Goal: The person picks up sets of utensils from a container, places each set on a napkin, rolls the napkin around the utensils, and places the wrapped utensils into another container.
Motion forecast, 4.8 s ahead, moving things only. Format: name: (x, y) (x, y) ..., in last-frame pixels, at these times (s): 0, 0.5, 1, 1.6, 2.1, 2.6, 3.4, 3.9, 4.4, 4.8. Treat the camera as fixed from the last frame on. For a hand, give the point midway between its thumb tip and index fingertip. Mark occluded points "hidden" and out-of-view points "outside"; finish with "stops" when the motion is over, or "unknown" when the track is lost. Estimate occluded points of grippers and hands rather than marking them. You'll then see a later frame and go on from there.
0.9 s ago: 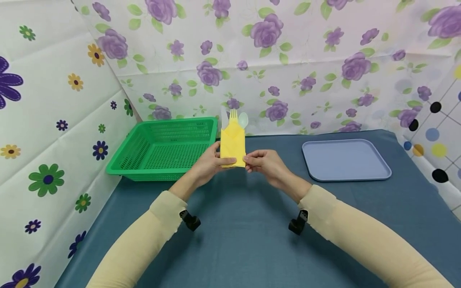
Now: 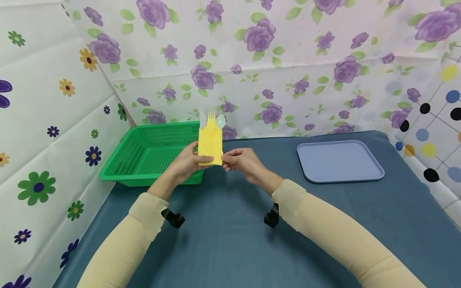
yellow napkin bundle with plastic utensils: (210, 142) (205, 140) (196, 141) (190, 141) (187, 142) (183, 143) (189, 148) (192, 155) (194, 158) (195, 158)
left hand: (209, 150) (204, 149) (195, 149) (189, 150) (186, 150) (182, 151) (187, 156) (191, 164) (191, 169) (192, 170)
right hand: (219, 158) (213, 157) (209, 155) (205, 154) (204, 154) (199, 157) stops

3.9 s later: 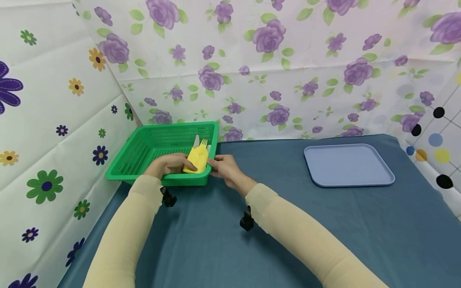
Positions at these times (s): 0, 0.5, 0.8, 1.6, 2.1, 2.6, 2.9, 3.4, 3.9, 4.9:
left hand: (197, 165) (197, 170) (198, 171) (194, 168) (192, 170) (193, 170) (194, 170) (194, 170) (196, 169) (198, 137)
right hand: (206, 158) (206, 158) (206, 158) (206, 158) (206, 158) (206, 158) (206, 158) (206, 158) (206, 158) (220, 150)

